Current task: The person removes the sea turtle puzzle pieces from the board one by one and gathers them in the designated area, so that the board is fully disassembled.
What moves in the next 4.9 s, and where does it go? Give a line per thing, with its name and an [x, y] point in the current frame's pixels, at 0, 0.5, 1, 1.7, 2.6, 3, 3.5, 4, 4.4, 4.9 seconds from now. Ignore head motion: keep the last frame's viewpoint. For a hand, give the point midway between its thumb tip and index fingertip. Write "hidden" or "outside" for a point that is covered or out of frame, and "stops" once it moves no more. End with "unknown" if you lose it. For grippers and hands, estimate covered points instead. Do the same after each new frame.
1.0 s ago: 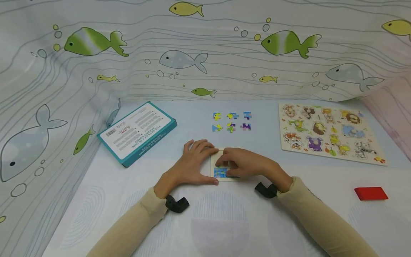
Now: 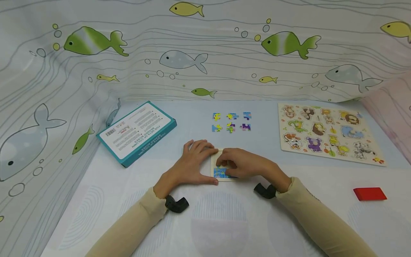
blue corner puzzle piece: [219, 172] [219, 172] [219, 172] [219, 173] [219, 173] [219, 173] [219, 172] [223, 161] [223, 145] [219, 142]
right hand: [218, 171] [219, 170] [218, 170] [218, 170] [219, 169] [217, 170] [215, 170] [220, 157] [221, 142] [216, 139]

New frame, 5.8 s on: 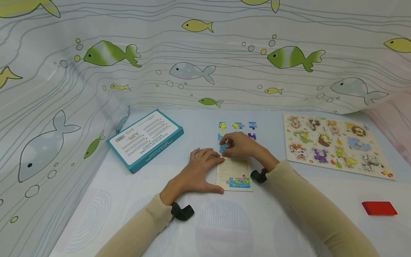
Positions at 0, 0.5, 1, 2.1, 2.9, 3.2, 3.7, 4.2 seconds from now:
right hand: [218, 150] [217, 150] [217, 150] [230, 161] [232, 178] stops

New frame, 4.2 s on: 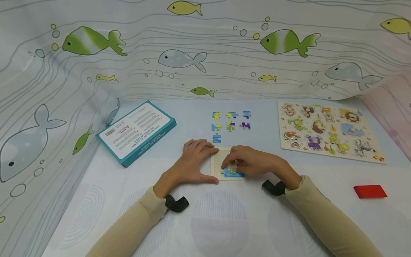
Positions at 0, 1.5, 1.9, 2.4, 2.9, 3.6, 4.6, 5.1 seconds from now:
blue and green edge puzzle piece: [228, 172] [226, 171] [226, 168] [229, 159] [233, 148] [232, 140] stops
right hand: [226, 170] [222, 171] [224, 167] [227, 157] [232, 149] [231, 141] stops

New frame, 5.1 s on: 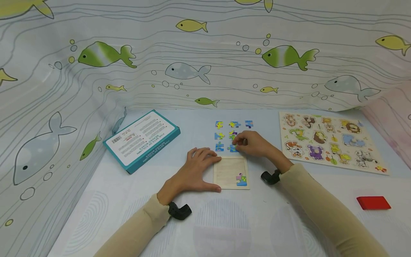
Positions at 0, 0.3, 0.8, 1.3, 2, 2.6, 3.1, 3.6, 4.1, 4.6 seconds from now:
pink, green and blue corner puzzle piece: [241, 181] [241, 181] [241, 181] [241, 181] [242, 180] [242, 180] [242, 180] [242, 180] [242, 176] [247, 156]
right hand: [232, 147] [231, 149] [231, 148] [233, 165] [235, 182] [236, 184] [236, 184] [236, 185] [237, 179] [242, 159]

